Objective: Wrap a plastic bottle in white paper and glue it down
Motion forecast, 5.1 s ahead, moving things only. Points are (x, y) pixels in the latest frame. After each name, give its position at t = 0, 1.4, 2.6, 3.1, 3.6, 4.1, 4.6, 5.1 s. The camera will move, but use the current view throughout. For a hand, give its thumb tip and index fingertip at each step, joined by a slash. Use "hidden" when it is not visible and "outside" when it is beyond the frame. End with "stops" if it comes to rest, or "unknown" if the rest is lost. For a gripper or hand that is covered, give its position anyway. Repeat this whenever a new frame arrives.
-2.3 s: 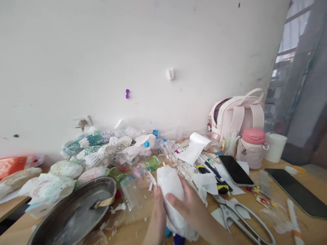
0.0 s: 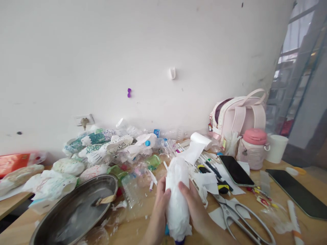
bottle wrapped in white paper: (178, 197) (180, 190) (169, 196) (156, 187) (150, 194) (151, 197) (150, 198) (147, 196)
blue hot glue gun: (179, 242) (179, 242) hidden (181, 203) (185, 186) (190, 167) (189, 188) (189, 184)
left hand: (167, 186)/(170, 175) (177, 200)/(176, 176) (160, 184)/(171, 183) (150, 172)/(162, 172) (143, 187)/(157, 187) (147, 188)/(149, 186) (149, 187)/(142, 177) (145, 185)/(139, 176)
right hand: (180, 181)/(177, 169) (176, 182)/(176, 169) (172, 189)/(169, 171) (181, 207)/(186, 214) unknown

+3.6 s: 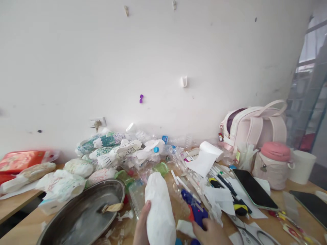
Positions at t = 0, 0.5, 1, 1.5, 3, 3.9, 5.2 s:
blue hot glue gun: (199, 203) (205, 182) (204, 205) (204, 202) (200, 216) (199, 215) (203, 213)
left hand: (154, 200)/(167, 200) (158, 202)/(159, 198) (161, 200)/(152, 187) (157, 197)/(150, 186) (157, 198)/(151, 188) (155, 196)/(151, 188) (147, 197)/(149, 191)

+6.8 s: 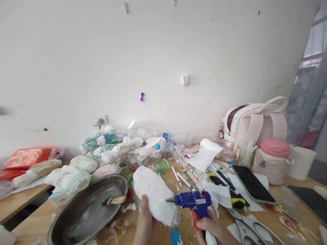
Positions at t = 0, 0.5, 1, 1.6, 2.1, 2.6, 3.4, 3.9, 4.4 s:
bottle wrapped in white paper: (155, 196) (161, 199) (158, 196) (161, 203) (165, 205) (165, 204) (165, 206) (167, 206) (169, 207)
blue hot glue gun: (195, 201) (196, 199) (195, 199) (199, 197) (200, 200) (200, 202) (200, 202) (201, 201) (202, 199)
left hand: (143, 193)/(150, 184) (154, 197)/(154, 187) (150, 193)/(151, 186) (152, 191)/(158, 187) (160, 191)/(158, 184) (162, 189)/(157, 181) (162, 190)/(158, 181) (163, 191)/(159, 182) (166, 193)/(160, 184)
right hand: (195, 220)/(191, 223) (196, 218)/(194, 222) (196, 219)/(191, 223) (199, 215)/(195, 216) (197, 212)/(196, 212) (194, 211)/(191, 208) (196, 213)/(194, 206) (198, 212)/(194, 207) (199, 210)/(197, 207)

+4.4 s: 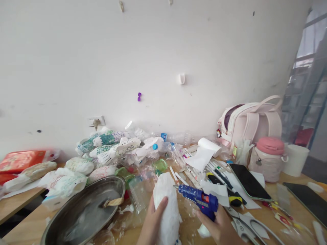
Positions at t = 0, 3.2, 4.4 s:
blue hot glue gun: (200, 198) (201, 190) (204, 187)
right hand: (196, 209)/(195, 206) (200, 207)/(197, 209) (202, 204)/(200, 205)

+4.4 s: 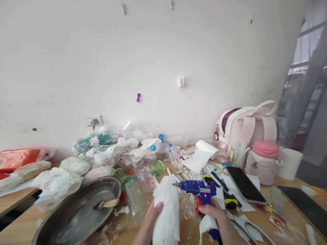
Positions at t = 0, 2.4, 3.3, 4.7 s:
bottle wrapped in white paper: (167, 210) hidden (159, 206) (154, 201)
blue hot glue gun: (200, 189) (195, 194) (191, 201) (196, 198)
right hand: (198, 206)/(196, 207) (195, 212)/(192, 212) (194, 221)/(190, 220) (194, 207)/(195, 217)

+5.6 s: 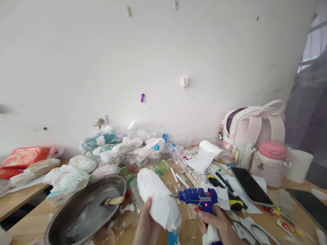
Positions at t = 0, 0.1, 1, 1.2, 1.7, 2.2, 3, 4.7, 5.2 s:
left hand: (152, 195)/(159, 187) (151, 195)/(158, 188) (154, 198)/(160, 187) (154, 197)/(161, 186) (157, 198)/(161, 185) (155, 196)/(159, 184) (149, 199)/(157, 193) (153, 203)/(155, 186) (149, 201)/(153, 186)

